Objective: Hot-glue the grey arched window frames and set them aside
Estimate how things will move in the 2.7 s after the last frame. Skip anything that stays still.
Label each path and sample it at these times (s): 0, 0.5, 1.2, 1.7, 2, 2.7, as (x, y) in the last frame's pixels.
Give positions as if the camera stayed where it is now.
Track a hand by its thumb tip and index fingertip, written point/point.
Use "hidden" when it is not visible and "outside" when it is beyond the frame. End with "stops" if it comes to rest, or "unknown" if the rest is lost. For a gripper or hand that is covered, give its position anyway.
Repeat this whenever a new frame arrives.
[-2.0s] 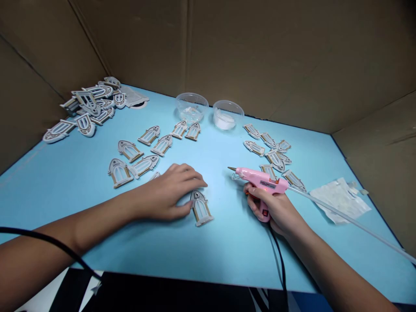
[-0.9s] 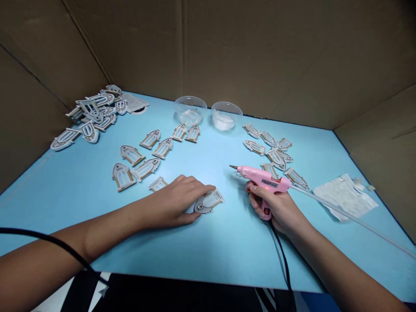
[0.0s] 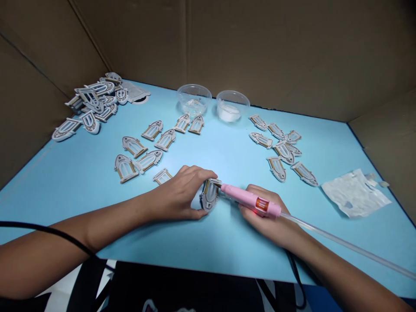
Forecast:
pink hot glue gun: (252, 201) (250, 202) (251, 201) (250, 198) (252, 189) (276, 171)
left hand: (207, 209)/(217, 182) (208, 209)/(217, 183) (208, 209)/(216, 183) (207, 209)/(216, 183) (205, 209)/(215, 183) (189, 157)/(191, 154)
right hand: (241, 206)/(254, 211) (243, 207)/(256, 213) (245, 207)/(257, 212) (244, 206)/(253, 210) (243, 201)/(238, 198) (259, 174)/(256, 182)

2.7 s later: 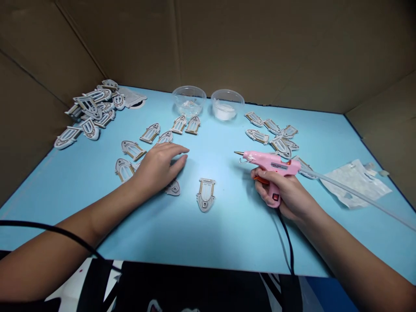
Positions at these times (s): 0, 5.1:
grey arched window frame: (206, 194) (227, 183)
grey arched window frame: (170, 185) (213, 197)
left hand: (187, 157)/(189, 154) (208, 202)/(209, 190)

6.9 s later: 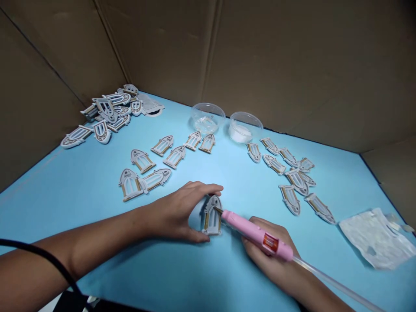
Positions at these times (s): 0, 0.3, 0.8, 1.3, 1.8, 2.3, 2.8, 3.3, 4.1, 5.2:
pink hot glue gun: (259, 237) (259, 238) (259, 236) (274, 198) (285, 193) (296, 189) (293, 191) (268, 217) (263, 232) (263, 234)
grey arched window frame: (213, 215) (212, 215) (211, 213) (210, 208) (206, 209) (206, 209) (206, 197) (210, 200) (214, 216) (213, 220)
left hand: (207, 240)/(222, 192) (209, 240)/(223, 193) (209, 239)/(221, 194) (207, 232)/(215, 193) (193, 169)/(194, 171) (197, 207)/(213, 184) (202, 219)/(199, 191) (206, 223)/(213, 182) (210, 244)/(222, 199) (211, 245)/(222, 204)
right hand: (246, 236)/(263, 250) (250, 236)/(265, 252) (250, 237)/(264, 251) (255, 204)/(249, 213) (270, 193)/(264, 203) (279, 189)/(271, 197) (278, 193)/(269, 197) (250, 221)/(258, 229) (251, 231)/(264, 247) (252, 235)/(271, 251)

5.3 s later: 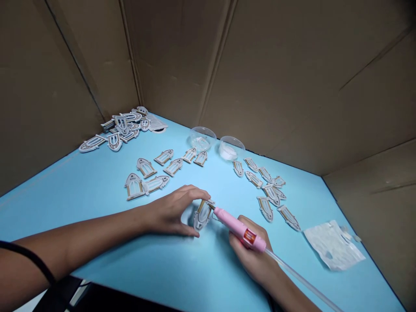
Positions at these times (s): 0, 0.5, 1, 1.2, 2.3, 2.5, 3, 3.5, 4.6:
pink hot glue gun: (241, 231) (241, 223) (251, 205) (254, 204) (256, 204) (256, 204) (254, 206) (256, 205) (256, 204)
grey arched window frame: (203, 214) (203, 213) (194, 219) (194, 215) (194, 215) (194, 215) (197, 218) (244, 187) (244, 187)
left hand: (200, 237)/(210, 201) (198, 236)/(209, 200) (195, 244)/(210, 206) (199, 200)/(200, 193) (194, 186)/(191, 192) (186, 189)/(181, 193) (190, 203)/(189, 205) (180, 182)/(174, 187) (196, 195)/(203, 176)
right hand: (233, 232)/(246, 243) (229, 230)/(229, 230) (240, 204)/(234, 214) (242, 205)/(237, 215) (243, 204)/(237, 213) (243, 204)/(238, 213) (241, 205)/(237, 214) (243, 204)/(238, 213) (245, 204)/(239, 213)

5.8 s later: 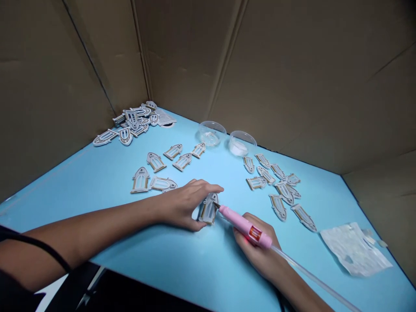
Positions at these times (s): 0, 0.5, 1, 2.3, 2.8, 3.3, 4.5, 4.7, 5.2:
pink hot glue gun: (246, 228) (245, 231) (248, 230) (273, 203) (268, 203) (249, 225) (250, 229) (251, 229) (251, 224)
left hand: (206, 222)/(224, 193) (207, 225)/(225, 198) (207, 223)/(225, 198) (191, 203)/(213, 191) (201, 223)/(202, 196) (209, 229)/(220, 199) (212, 229)/(222, 201) (212, 228)/(222, 201) (209, 227)/(219, 197)
right hand: (235, 230)/(246, 241) (240, 233)/(249, 244) (241, 232)/(250, 243) (256, 201)/(251, 206) (251, 205)/(248, 211) (238, 227)/(247, 237) (243, 231)/(250, 241) (243, 231)/(250, 242) (243, 227)/(253, 239)

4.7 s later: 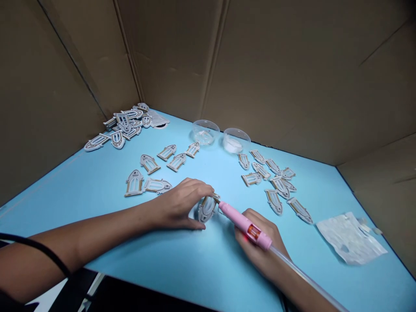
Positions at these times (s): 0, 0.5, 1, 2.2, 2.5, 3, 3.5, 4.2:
pink hot glue gun: (246, 226) (247, 221) (261, 204) (266, 204) (252, 220) (242, 230) (243, 231) (260, 207)
grey arched window frame: (207, 208) (207, 206) (199, 204) (234, 193) (244, 190) stops
grey arched window frame: (192, 149) (192, 149) (192, 149) (196, 208) (198, 204) (203, 216) (204, 217) (203, 210)
left hand: (207, 228)/(215, 200) (205, 226)/(213, 195) (206, 208)/(208, 188) (194, 223)/(208, 199) (194, 220)/(209, 190) (202, 229)/(219, 200) (204, 231)/(218, 201) (202, 229)/(212, 195)
right hand: (239, 229)/(246, 238) (238, 224)/(248, 235) (243, 205)/(243, 215) (248, 207)/(246, 212) (237, 225)/(244, 233) (236, 233)/(247, 243) (239, 235)/(248, 245) (242, 213)/(241, 217)

